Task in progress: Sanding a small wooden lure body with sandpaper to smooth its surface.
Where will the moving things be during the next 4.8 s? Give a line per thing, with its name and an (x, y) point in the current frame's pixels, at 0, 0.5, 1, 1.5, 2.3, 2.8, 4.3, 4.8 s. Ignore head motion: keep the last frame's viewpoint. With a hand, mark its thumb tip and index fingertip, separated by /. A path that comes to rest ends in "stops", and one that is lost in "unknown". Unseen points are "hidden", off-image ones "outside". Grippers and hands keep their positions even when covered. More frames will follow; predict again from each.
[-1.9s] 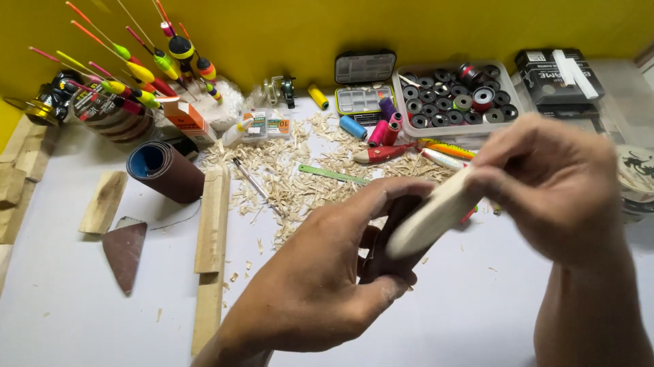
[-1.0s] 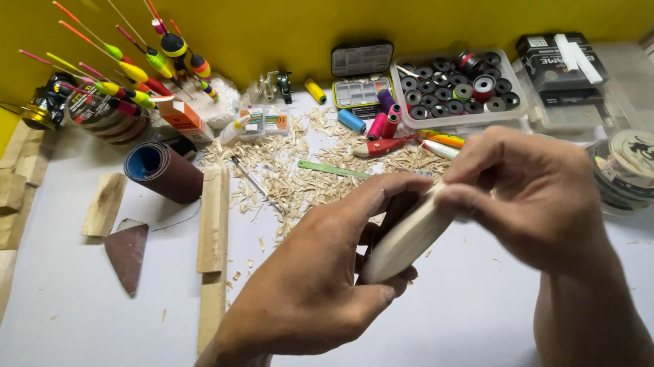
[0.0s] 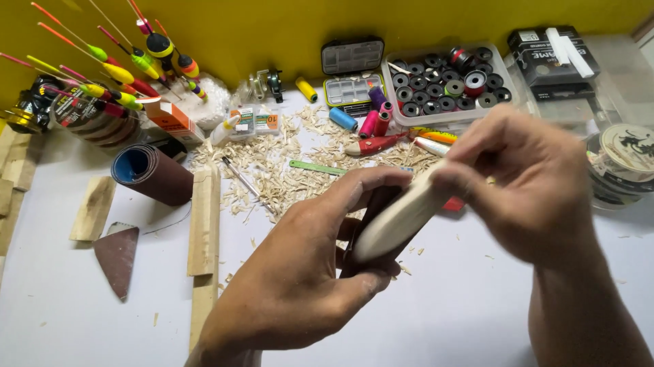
pale wooden lure body: (401, 217) (424, 194) (429, 191) (431, 206) (415, 221) (406, 249) (413, 240) (429, 239)
folded dark brown sandpaper: (374, 226) (378, 239) (378, 240) (382, 246) (380, 247) (389, 238) (388, 246) (392, 249)
left hand: (391, 273)/(412, 185) (387, 277)/(413, 189) (381, 283)/(410, 186) (390, 288)/(417, 191) (392, 288)/(417, 190) (396, 297)/(430, 206) (401, 300)/(432, 214) (396, 303)/(436, 223)
right hand: (434, 172)/(454, 163) (460, 160)/(475, 147) (472, 158)/(492, 139) (475, 187)/(496, 162) (453, 206)/(476, 180) (446, 254)/(471, 211) (458, 243)/(484, 210) (482, 242)/(503, 201)

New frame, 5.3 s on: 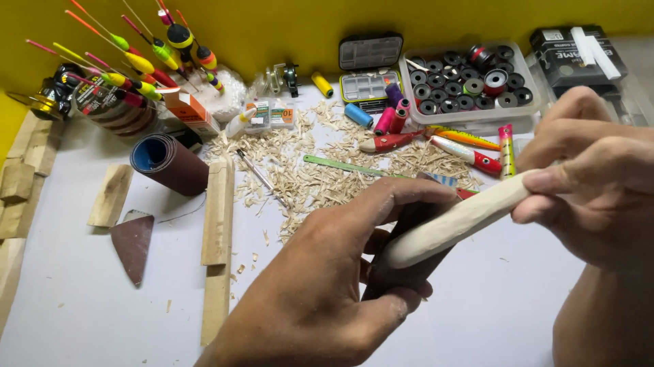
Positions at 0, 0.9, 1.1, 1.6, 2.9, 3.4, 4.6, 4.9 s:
pale wooden lure body: (460, 220) (427, 251) (456, 220) (444, 233) (415, 254) (430, 225) (427, 219) (431, 218)
folded dark brown sandpaper: (409, 236) (413, 243) (404, 239) (404, 237) (412, 240) (417, 202) (407, 195) (404, 200)
left hand: (414, 287)/(458, 208) (418, 299)/(459, 222) (407, 290)/(445, 210) (412, 290)/(448, 214) (416, 293)/(456, 218) (445, 270)/(447, 185) (437, 260)/(436, 176) (426, 249)/(438, 192)
right hand: (523, 218)/(545, 186) (481, 248)/(492, 224) (519, 213)/(537, 187) (509, 233)/(518, 204) (465, 242)/(477, 248) (486, 227)/(494, 213) (460, 216)/(467, 200) (475, 214)/(469, 213)

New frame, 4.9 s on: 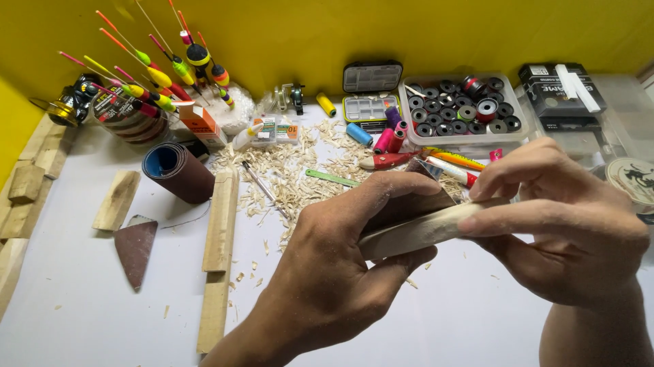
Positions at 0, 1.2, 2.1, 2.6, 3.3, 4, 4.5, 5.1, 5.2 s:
pale wooden lure body: (431, 227) (428, 218) (428, 226) (435, 229) (474, 242) (471, 242) (533, 222) (509, 159) (478, 189)
folded dark brown sandpaper: (409, 207) (398, 199) (394, 201) (398, 201) (374, 203) (376, 209) (386, 203) (406, 216) (403, 217)
left hand: (427, 252)/(440, 200) (440, 253)/(429, 196) (438, 256)/(426, 202) (446, 265)/(428, 211) (402, 213)/(403, 200) (397, 218)/(408, 202) (404, 233)/(415, 176) (416, 275)/(438, 179) (416, 278)/(441, 185)
right hand: (471, 224)/(465, 224) (436, 229)/(447, 149) (445, 246)/(446, 192) (450, 247)/(467, 198) (469, 266)/(523, 249) (468, 271)/(530, 259) (540, 247)/(613, 207) (534, 155)/(569, 90) (504, 179)/(538, 114)

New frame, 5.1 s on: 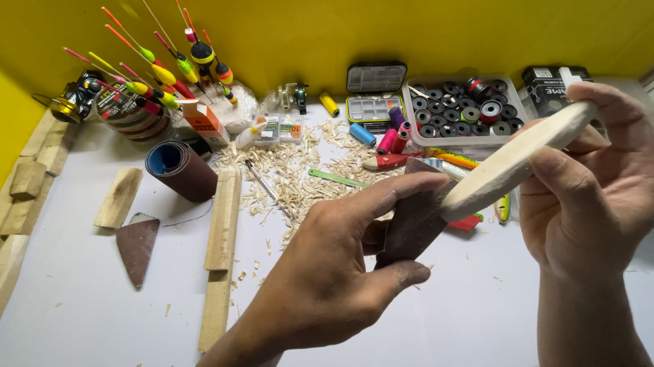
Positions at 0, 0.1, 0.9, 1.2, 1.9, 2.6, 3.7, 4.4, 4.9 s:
pale wooden lure body: (517, 160) (485, 189) (498, 167) (503, 176) (481, 199) (470, 213) (485, 221) (503, 176) (480, 201)
folded dark brown sandpaper: (415, 216) (412, 217) (418, 226) (423, 231) (418, 231) (418, 224) (426, 218) (440, 241) (451, 246)
left hand: (424, 276)/(448, 179) (424, 278)/(451, 185) (433, 285)/(450, 184) (436, 287)/(453, 187) (432, 295)/(458, 192) (420, 295)/(452, 183) (416, 287)/(451, 177) (419, 295)/(466, 185) (419, 301)/(466, 182)
right hand: (543, 156)/(578, 91) (512, 180)/(547, 115) (526, 156)/(558, 110) (530, 169)/(568, 113) (508, 192)/(541, 134) (491, 201)/(531, 142) (517, 221)/(561, 147) (538, 164)/(564, 112) (509, 189)/(544, 128)

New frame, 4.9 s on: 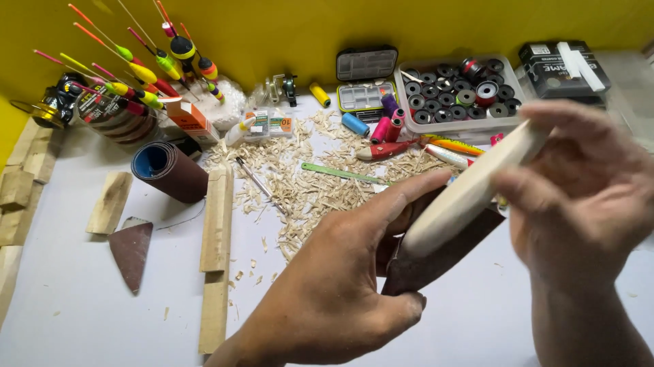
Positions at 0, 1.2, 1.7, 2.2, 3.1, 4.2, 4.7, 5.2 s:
pale wooden lure body: (472, 191) (488, 169) (489, 178) (485, 230) (489, 186) (473, 171) (460, 196) (453, 231)
folded dark brown sandpaper: (439, 243) (427, 238) (419, 239) (422, 240) (421, 243) (414, 228) (418, 237) (420, 229)
left hand: (408, 301)/(454, 173) (402, 297)/(444, 169) (399, 298)/(441, 167) (414, 312)/(460, 175) (412, 316)/(455, 172) (405, 296)/(434, 154) (402, 304)/(440, 163) (403, 309)/(461, 172)
right hand: (501, 178)/(537, 109) (518, 150)/(552, 98) (516, 161)/(560, 102) (528, 246)/(565, 157) (527, 181)/(562, 121) (509, 145)/(518, 107) (505, 172)/(505, 133) (493, 219)/(498, 172)

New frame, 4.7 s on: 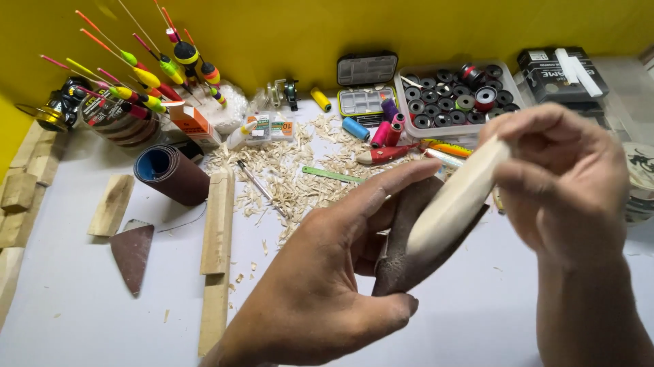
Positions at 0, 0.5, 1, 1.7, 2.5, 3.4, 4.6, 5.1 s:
pale wooden lure body: (460, 200) (453, 234) (450, 213) (466, 178) (447, 219) (428, 217) (448, 174) (423, 211)
folded dark brown sandpaper: (419, 240) (421, 232) (424, 243) (432, 242) (425, 249) (401, 203) (415, 222) (422, 240)
left hand: (403, 305)/(440, 167) (403, 311)/(462, 175) (396, 296)/(449, 170) (401, 298)/(453, 172) (387, 305)/(454, 179) (394, 277)/(411, 143) (401, 282)/(435, 160) (400, 293)/(446, 170)
right hand: (504, 176)/(504, 137) (493, 222)/(498, 176) (500, 206)/(523, 164) (508, 151)/(517, 126) (502, 206)/(487, 192) (487, 200)/(458, 185) (502, 153)/(480, 139) (478, 185)/(455, 164)

